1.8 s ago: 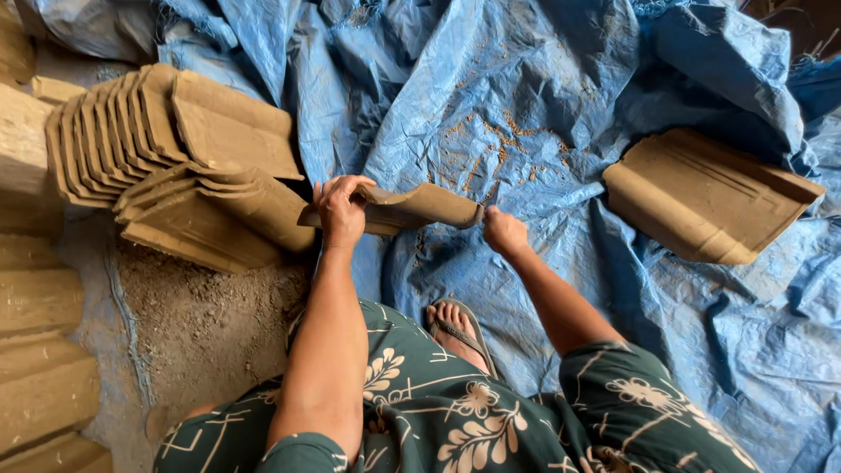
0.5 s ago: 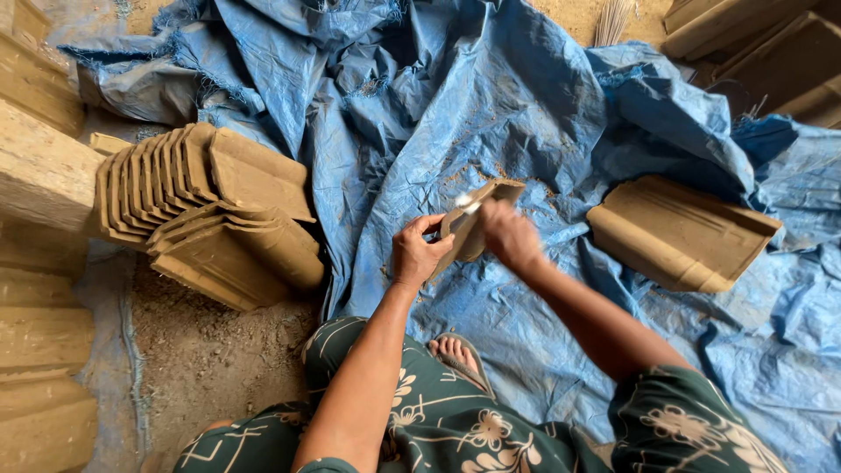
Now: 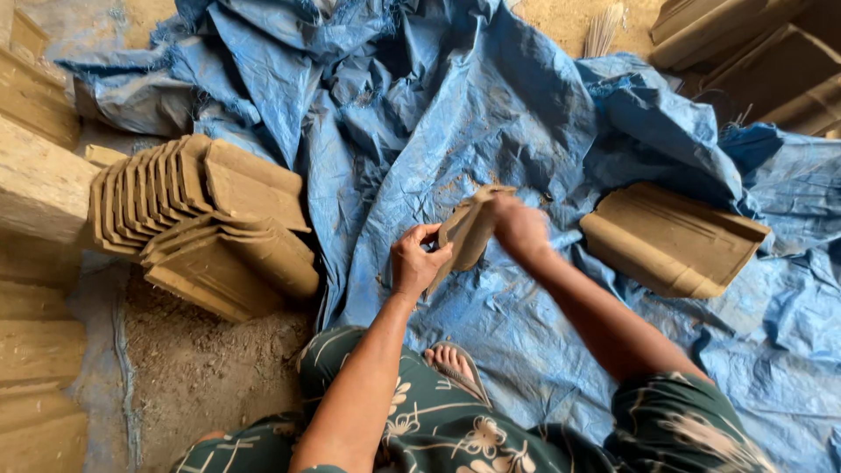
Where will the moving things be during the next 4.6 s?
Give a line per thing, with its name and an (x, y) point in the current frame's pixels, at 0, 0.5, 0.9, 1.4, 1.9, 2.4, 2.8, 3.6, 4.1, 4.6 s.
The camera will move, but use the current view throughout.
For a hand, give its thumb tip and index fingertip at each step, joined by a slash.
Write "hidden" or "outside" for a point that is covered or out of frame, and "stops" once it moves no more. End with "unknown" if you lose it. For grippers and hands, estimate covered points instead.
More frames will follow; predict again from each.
small knife with pink handle: (489, 197) (542, 200) (442, 229) (480, 216) (493, 245) (446, 216) (429, 222) (478, 210) (477, 211) (383, 216)
curved clay roof tile: (468, 229) (472, 228) (466, 218) (465, 225) (477, 242) (435, 231) (424, 236) (424, 232) (399, 237) (422, 232)
left hand: (449, 247)/(439, 228) (449, 248)/(440, 228) (448, 238)/(433, 216) (453, 228)/(437, 203) (460, 223)/(480, 233) (429, 226)/(420, 215) (412, 230)/(407, 223) (385, 217)/(377, 218) (343, 222)/(336, 223) (356, 234)/(376, 214)
right hand: (500, 216)/(503, 210) (538, 209)/(543, 222) (450, 240)/(455, 235) (464, 221)/(476, 227) (484, 260)/(493, 255) (446, 222)/(452, 232) (444, 234)/(440, 232) (487, 221)/(488, 223) (460, 229)/(469, 218) (402, 214)/(398, 213)

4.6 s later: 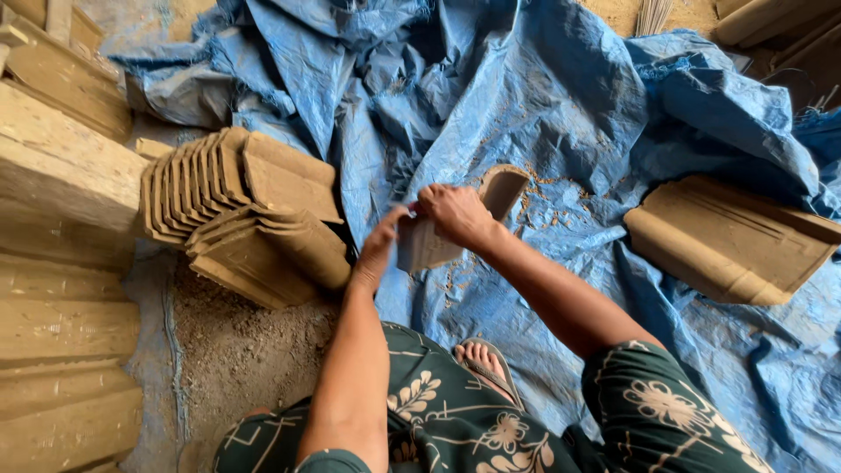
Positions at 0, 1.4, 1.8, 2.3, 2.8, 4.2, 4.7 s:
small knife with pink handle: (414, 208) (519, 169) (522, 171) (481, 212) (470, 213) (463, 217) (488, 167)
curved clay roof tile: (453, 226) (481, 220) (487, 215) (479, 219) (482, 209) (475, 215) (471, 220)
left hand: (386, 226)/(407, 205) (462, 233)/(453, 217) (467, 231)/(461, 215) (468, 235)/(462, 209) (473, 232)/(460, 209) (459, 239)/(454, 196) (451, 235)/(451, 223)
right hand: (434, 206)/(429, 205) (524, 180)/(537, 181) (526, 178)/(536, 185) (491, 193)/(502, 200) (482, 208)/(478, 225) (481, 209)/(483, 217) (501, 172)/(505, 176)

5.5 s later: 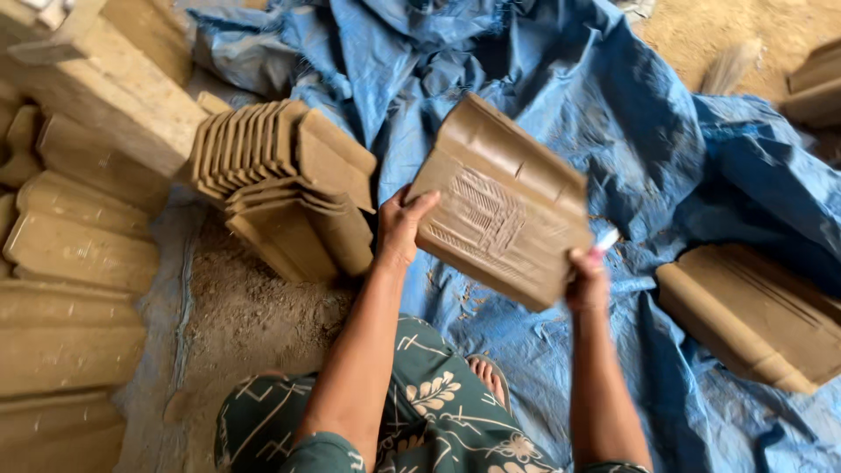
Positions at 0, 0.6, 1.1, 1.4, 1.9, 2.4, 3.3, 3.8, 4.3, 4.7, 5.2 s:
small knife with pink handle: (601, 247) (514, 196) (405, 115) (338, 120) (488, 151) (470, 223) (537, 197) (555, 196) (495, 225) (525, 202) (568, 205)
curved clay roof tile: (502, 204) (495, 239) (388, 155) (347, 154) stops
curved clay roof tile: (300, 240) (300, 240) (307, 245) (314, 263) (369, 222) (496, 219) (503, 237) (506, 232) (518, 222) (515, 232) (510, 238)
left hand: (443, 192)/(432, 180) (319, 218)/(303, 204) (254, 239)/(233, 222) (269, 269)/(262, 259) (359, 206)/(348, 192) (471, 219)/(459, 213) (482, 232)/(474, 223) (491, 224)/(484, 206) (491, 222)/(490, 204) (501, 227)/(494, 210) (491, 226)/(486, 211)
right hand: (571, 244)/(577, 250) (511, 213)/(522, 214) (403, 130)/(411, 128) (335, 130)/(349, 129) (476, 167)/(486, 164) (479, 238)/(484, 238) (553, 209)/(551, 216) (553, 201)/(548, 209) (502, 227)/(494, 248) (540, 217)/(534, 220) (574, 221)/(572, 228)

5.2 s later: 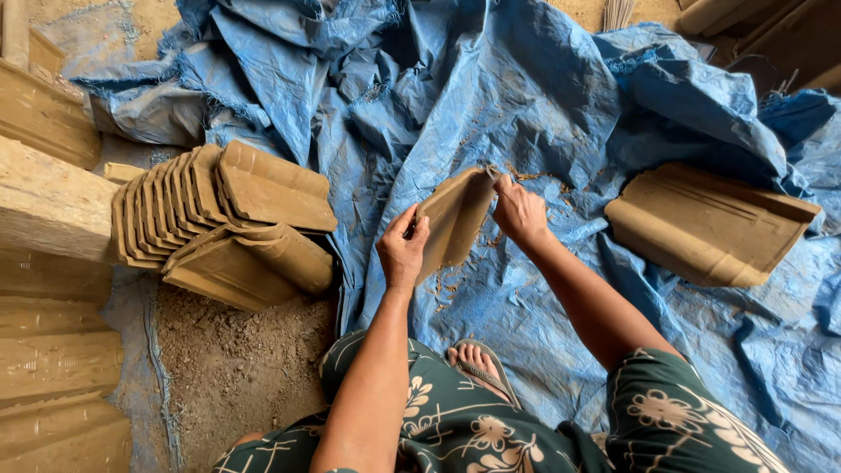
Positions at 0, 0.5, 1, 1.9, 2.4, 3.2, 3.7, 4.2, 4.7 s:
small knife with pink handle: (494, 176) (487, 213) (488, 212) (471, 224) (504, 232) (482, 279) (455, 200) (474, 207) (511, 207)
curved clay roof tile: (451, 223) (433, 235) (433, 235) (417, 232) (420, 232) (437, 263) (460, 229) stops
left hand: (424, 219)/(415, 206) (424, 197)/(411, 195) (429, 221)/(428, 211) (389, 217)/(403, 207) (372, 217)/(389, 207) (423, 236)/(418, 236) (433, 246)/(439, 233) (422, 249)/(429, 231) (416, 251)/(424, 232)
right hand: (503, 190)/(504, 197) (485, 219)/(490, 223) (491, 220)/(494, 228) (472, 225)/(479, 237) (500, 241)/(506, 254) (466, 312)/(476, 291) (465, 214)/(467, 217) (489, 220)/(479, 217) (527, 212)/(521, 211)

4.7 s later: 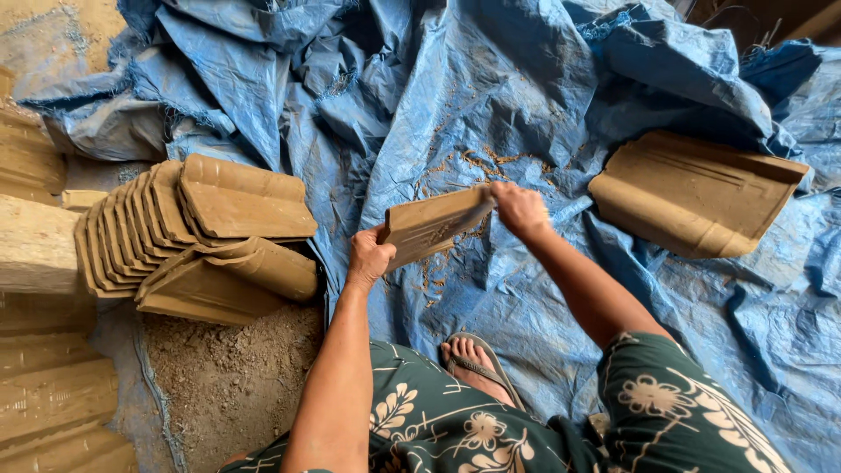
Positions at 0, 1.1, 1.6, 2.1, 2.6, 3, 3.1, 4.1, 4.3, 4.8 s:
small knife with pink handle: (488, 194) (503, 189) (388, 217) (466, 199) (466, 205) (467, 202) (473, 196) (436, 220) (426, 226) (485, 179)
curved clay roof tile: (434, 225) (432, 228) (442, 220) (402, 232) (391, 240) (394, 229) (389, 226) (443, 229) (441, 242) (444, 237)
left hand: (392, 251)/(399, 230) (385, 251)/(395, 231) (388, 229)/(393, 232) (356, 224)/(353, 226) (337, 237)/(333, 242) (349, 219)/(339, 225) (342, 214)/(332, 218) (412, 243)/(407, 229) (416, 249)/(415, 235) (415, 253)/(414, 238)
right hand: (503, 199)/(498, 198) (499, 196)/(512, 205) (394, 217)/(396, 244) (467, 203)/(470, 214) (467, 215)/(471, 225) (451, 222)/(463, 208) (450, 213)/(463, 203) (420, 227)/(421, 230) (432, 221)/(431, 222) (472, 195)/(480, 195)

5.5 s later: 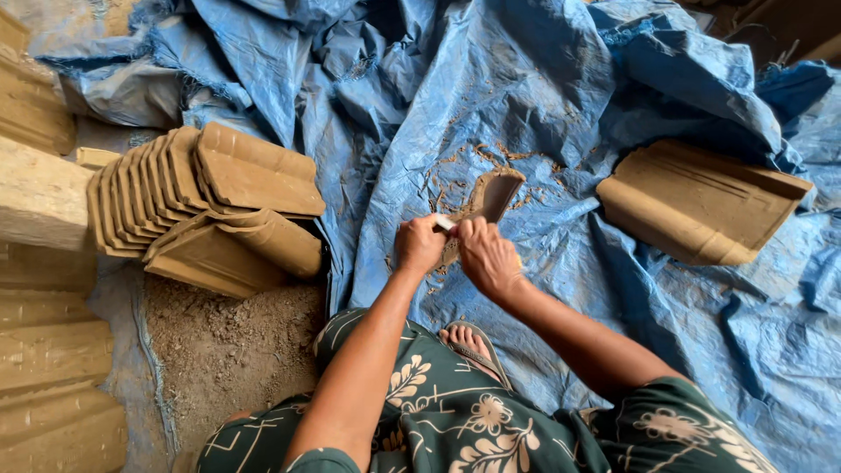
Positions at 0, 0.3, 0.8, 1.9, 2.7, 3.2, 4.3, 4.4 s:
small knife with pink handle: (448, 225) (500, 188) (528, 172) (547, 124) (284, 116) (305, 138) (428, 177) (403, 199)
curved clay roof tile: (476, 213) (493, 207) (496, 206) (451, 158) (300, 161) (267, 169) stops
curved clay roof tile: (234, 255) (234, 255) (234, 255) (234, 255) (227, 260) (241, 275) (421, 215) (426, 203)
left hand: (445, 230)/(448, 221) (475, 226)/(476, 215) (480, 227)/(479, 215) (349, 202)/(345, 190) (190, 270)/(147, 275) (197, 285)/(185, 283) (397, 208)/(382, 207) (396, 206)/(385, 207)
right hand: (465, 239)/(470, 240) (515, 202)/(519, 203) (535, 179)/(544, 193) (513, 152)/(552, 160) (291, 127)/(288, 125) (285, 158)/(303, 159) (447, 191)/(446, 191) (425, 208)/(427, 215)

